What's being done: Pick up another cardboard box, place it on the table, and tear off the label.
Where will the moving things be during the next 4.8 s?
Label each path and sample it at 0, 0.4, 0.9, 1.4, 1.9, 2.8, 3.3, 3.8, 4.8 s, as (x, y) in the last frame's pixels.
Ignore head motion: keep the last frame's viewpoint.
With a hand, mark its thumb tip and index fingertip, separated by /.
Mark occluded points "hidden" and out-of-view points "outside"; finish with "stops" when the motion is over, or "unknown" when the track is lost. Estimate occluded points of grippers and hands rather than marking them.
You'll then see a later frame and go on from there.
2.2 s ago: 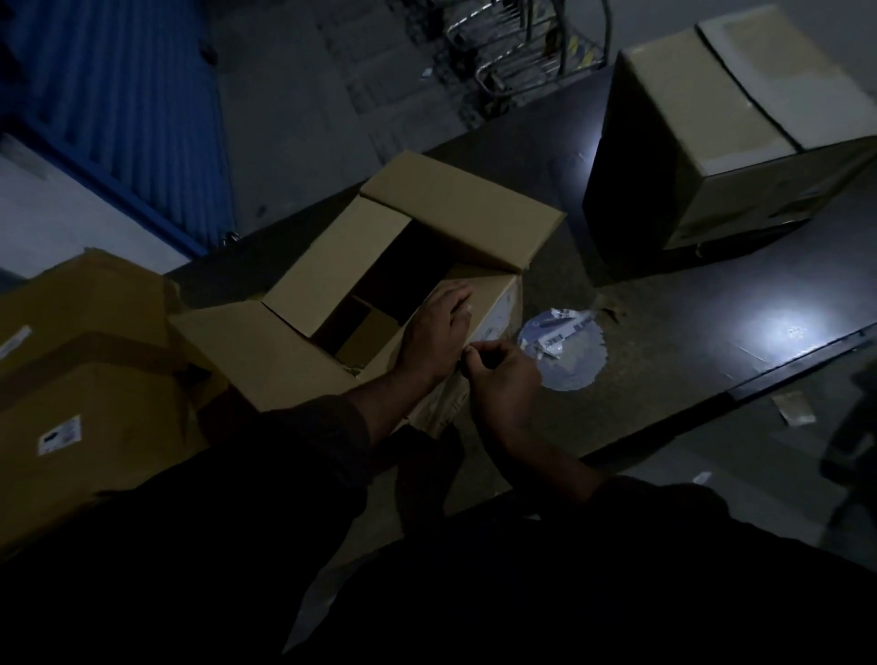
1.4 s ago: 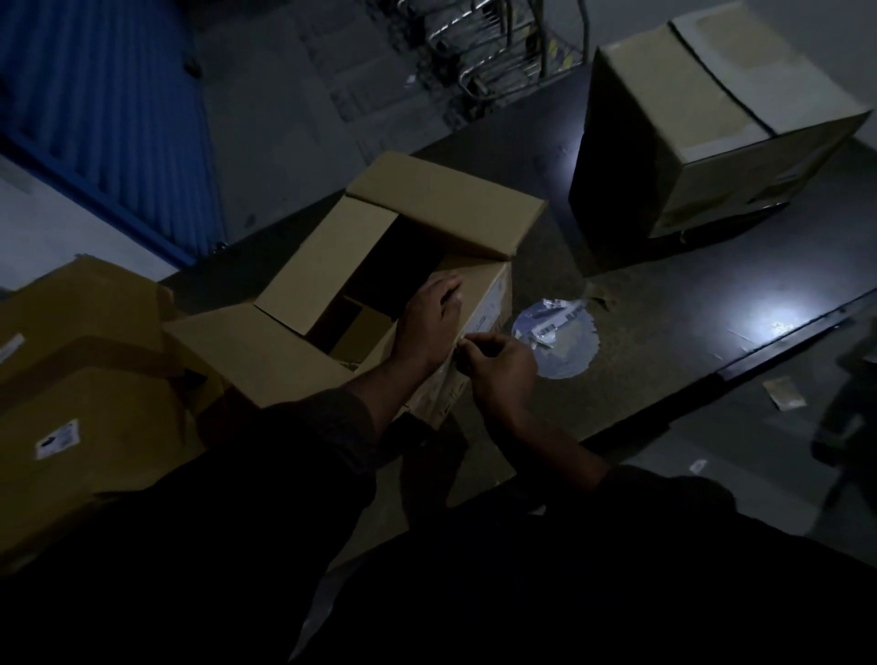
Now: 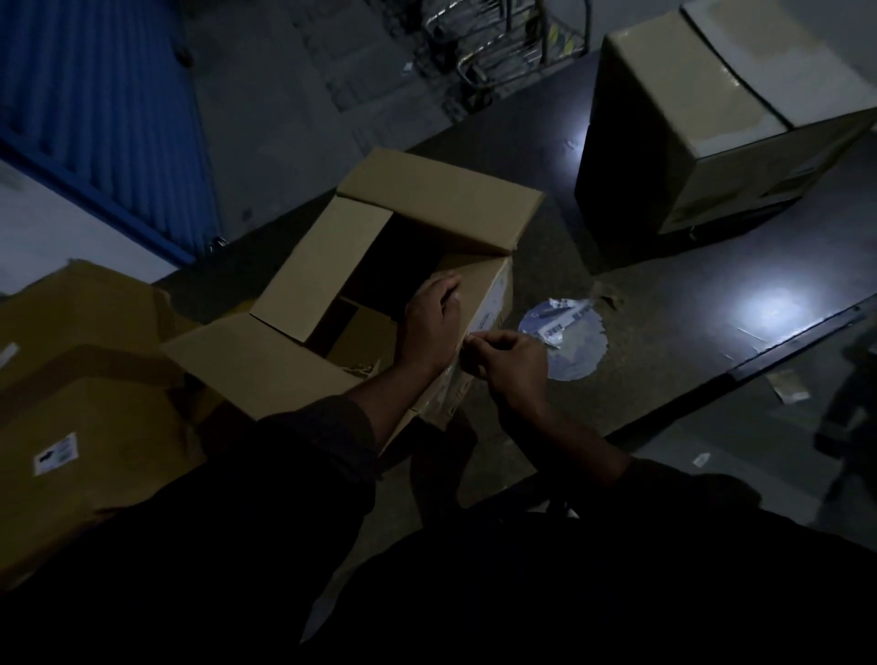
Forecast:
tan PICO cardboard box with loose flaps: (373, 302) (373, 299) (376, 297) (376, 298) (375, 297) (377, 297) (383, 296) (397, 314) (388, 315)
torn scrap of pale tape: hidden hidden hidden hidden hidden (493, 346) (514, 327) (447, 429) (447, 429)
left hand: (452, 293)/(457, 277) (453, 292)/(455, 271) (452, 292)/(453, 272) (452, 292)/(453, 273) (453, 292)/(458, 273) (452, 293)/(457, 279) (496, 306)/(468, 265) (473, 343)/(470, 321) (447, 319)/(409, 287)
right hand: (469, 342)/(466, 345) (468, 341)/(461, 351) (482, 343)/(481, 352) (469, 342)/(464, 343) (464, 339)/(461, 348) (507, 340)/(490, 353) (522, 289)/(514, 304) (518, 264)/(507, 235) (478, 252)/(476, 251)

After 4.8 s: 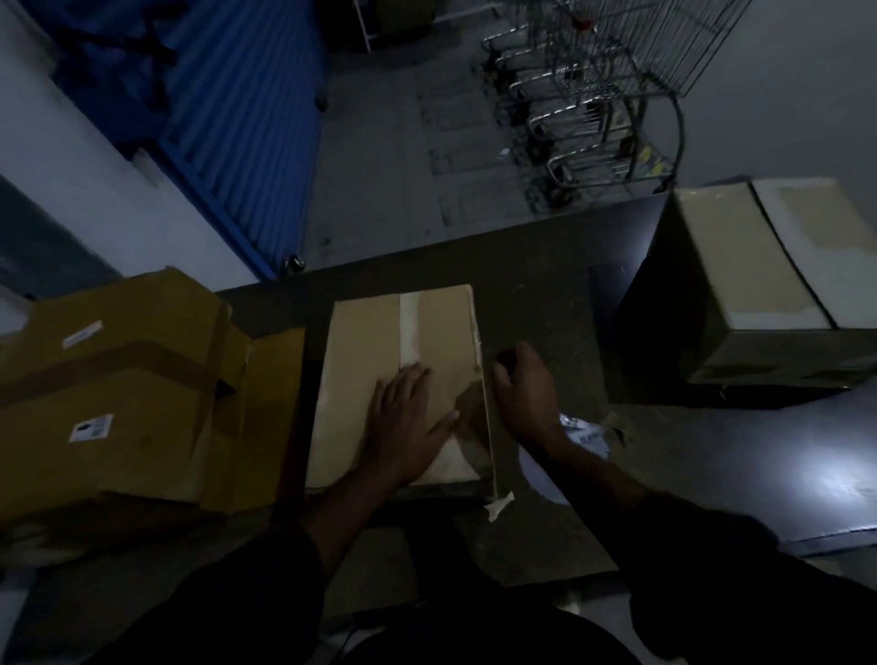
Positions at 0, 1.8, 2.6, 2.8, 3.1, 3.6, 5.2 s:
tan PICO cardboard box with loose flaps: (401, 391) (395, 324) (395, 276) (398, 310) (428, 346) (440, 315) (424, 361)
left hand: (452, 411)/(429, 369) (297, 280)/(341, 295) (291, 222)/(355, 229) (310, 267)/(353, 272) (349, 326)/(397, 337) (329, 351)/(380, 355) (342, 351)/(364, 364)
right hand: (496, 361)/(494, 359) (351, 365)/(352, 360) (451, 312)/(463, 286) (484, 324)/(467, 334) (495, 367)/(477, 360) (375, 329)/(381, 272) (395, 426)/(388, 397)

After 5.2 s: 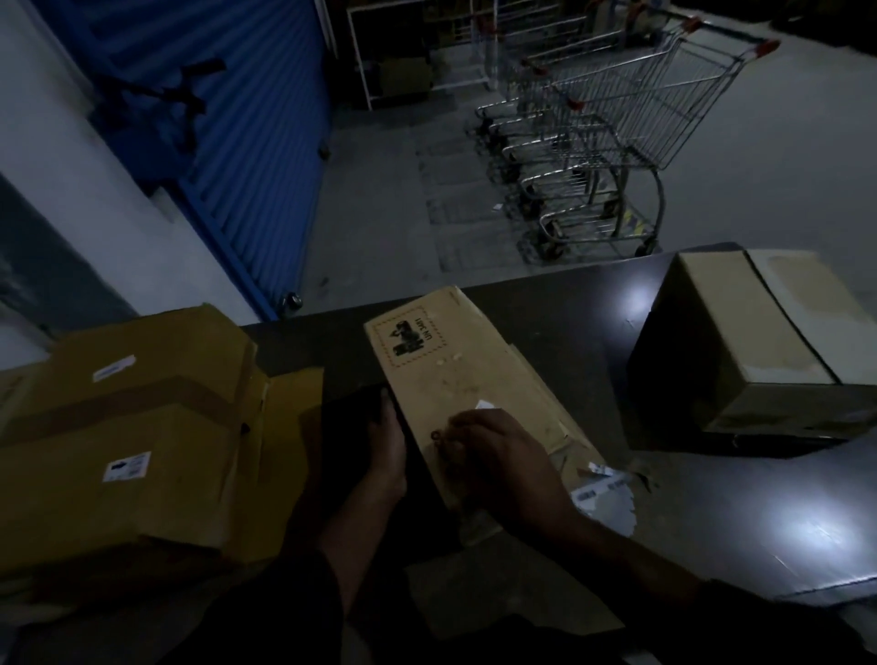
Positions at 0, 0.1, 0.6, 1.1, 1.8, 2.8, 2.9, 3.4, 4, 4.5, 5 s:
tan PICO cardboard box with loose flaps: (469, 404) (471, 407) (463, 409) (460, 412) (476, 411) (493, 413) (493, 414) (495, 410) (440, 423) (406, 428) (493, 369)
small white sticker label: (484, 406) (484, 406) (472, 419) (466, 418) (647, 423) (764, 577) (749, 590) (739, 593) stops
left hand: (384, 392)/(398, 406) (385, 365)/(387, 370) (452, 373)/(450, 356) (452, 371)/(451, 357) (455, 373)/(453, 362) (469, 369)/(458, 359) (469, 369)/(456, 360) (428, 360)/(383, 344) (326, 410)/(313, 413) (296, 442)/(294, 444) (423, 373)/(441, 380)
right hand: (453, 468)/(443, 439) (482, 444)/(474, 422) (483, 422)/(478, 400) (477, 434)/(478, 435) (656, 413)/(662, 412) (761, 591)/(761, 587) (780, 590)/(762, 584) (754, 513)/(736, 505) (505, 439)/(495, 422) (525, 402)/(529, 391) (538, 403)/(525, 358)

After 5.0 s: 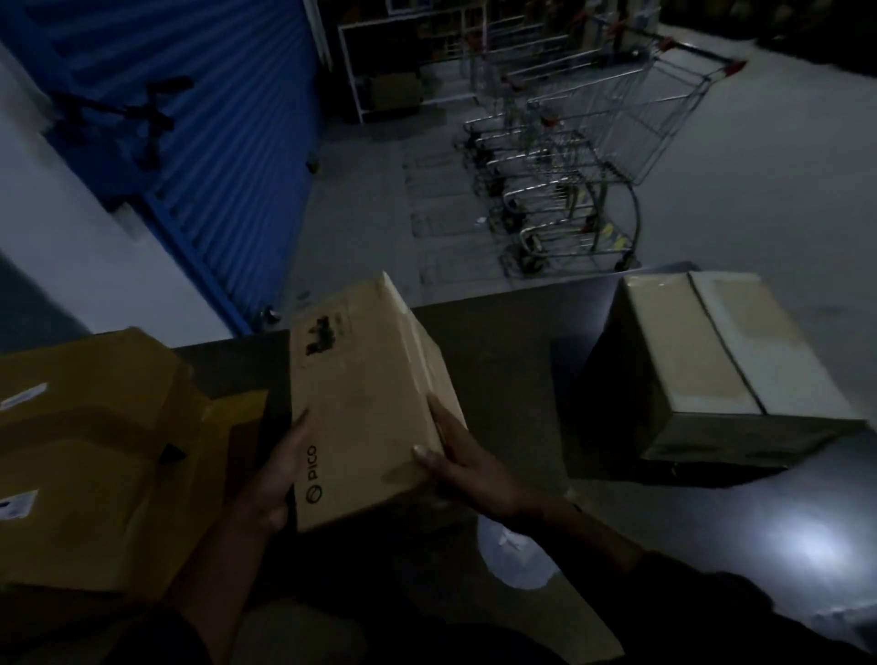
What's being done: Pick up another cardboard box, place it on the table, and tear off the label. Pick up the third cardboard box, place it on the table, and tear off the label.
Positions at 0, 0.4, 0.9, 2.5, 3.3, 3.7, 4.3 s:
tan PICO cardboard box with loose flaps: (373, 409) (608, 252) (829, 306) hidden (566, 321) stops
large yellow-brown taped cardboard box: (89, 466) (89, 466) (89, 466) outside (234, 481) (257, 480) (291, 480)
left hand: (321, 407)/(345, 414) (477, 300)/(502, 309) (644, 373)/(653, 378) outside (180, 406)/(198, 387) unknown
right hand: (411, 447)/(429, 391) (557, 373)/(595, 244) (682, 361)/(687, 301) (37, 514)/(97, 514) unknown

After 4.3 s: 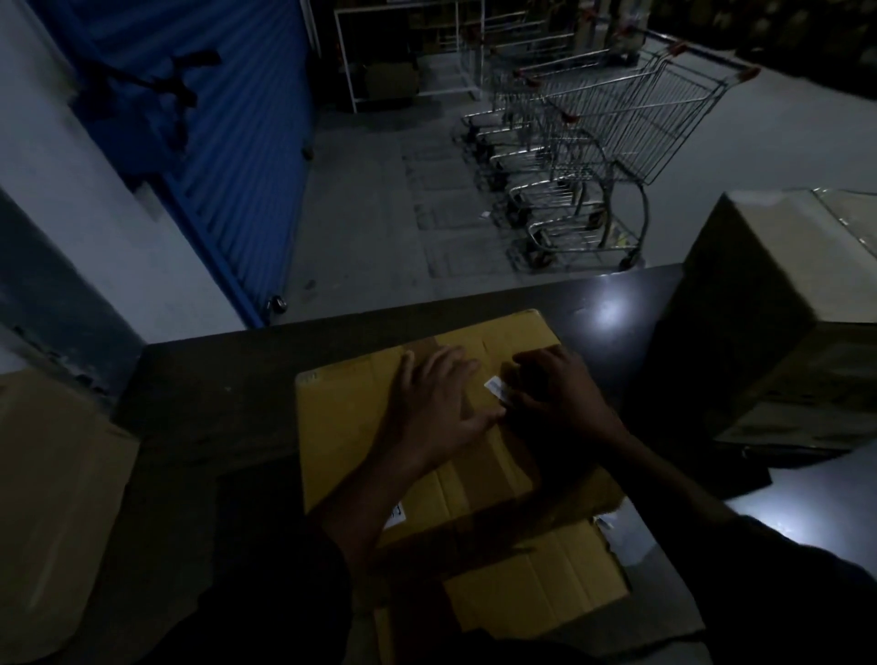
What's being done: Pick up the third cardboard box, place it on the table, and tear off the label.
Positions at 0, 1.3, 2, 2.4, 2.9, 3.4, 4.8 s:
narrow white barcode label: (497, 389) (497, 389) (508, 396) (507, 397) (510, 398) (517, 402) hidden
left hand: (502, 402)/(479, 354) (495, 390)/(491, 361) (503, 392)/(497, 374) (503, 390)/(495, 377) (511, 394)/(498, 367) (510, 392)/(502, 388) (618, 405)/(626, 398)
right hand: (511, 393)/(516, 362) (570, 406)/(558, 400) (568, 404)/(557, 401) (565, 406)/(557, 402) (567, 408)/(558, 403) (558, 408)/(549, 392) (719, 533)/(715, 534)

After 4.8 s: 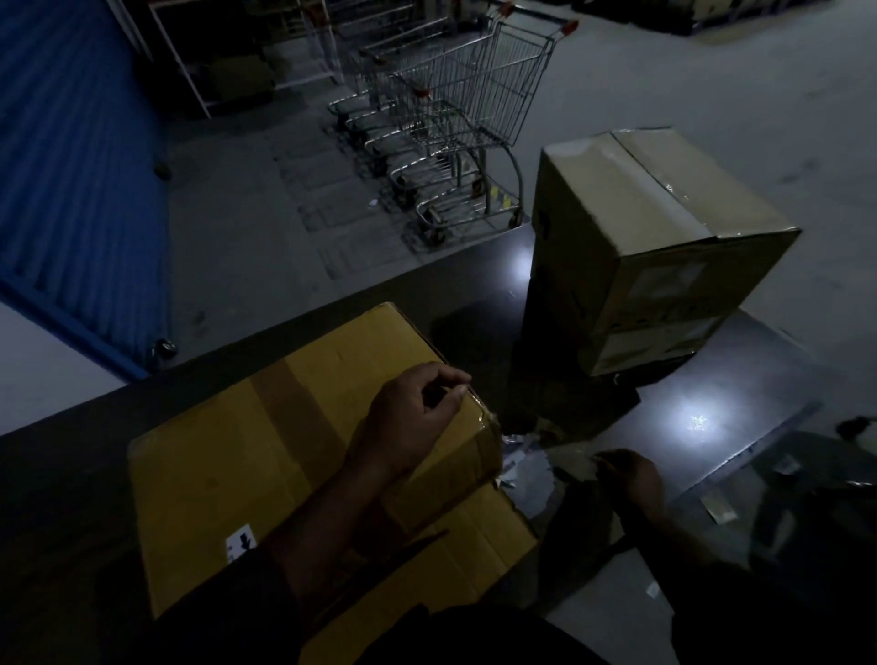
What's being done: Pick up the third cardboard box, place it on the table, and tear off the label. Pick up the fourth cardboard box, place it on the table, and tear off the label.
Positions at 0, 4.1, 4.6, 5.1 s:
large yellow-brown taped cardboard box: (315, 480) hidden (607, 133) hidden

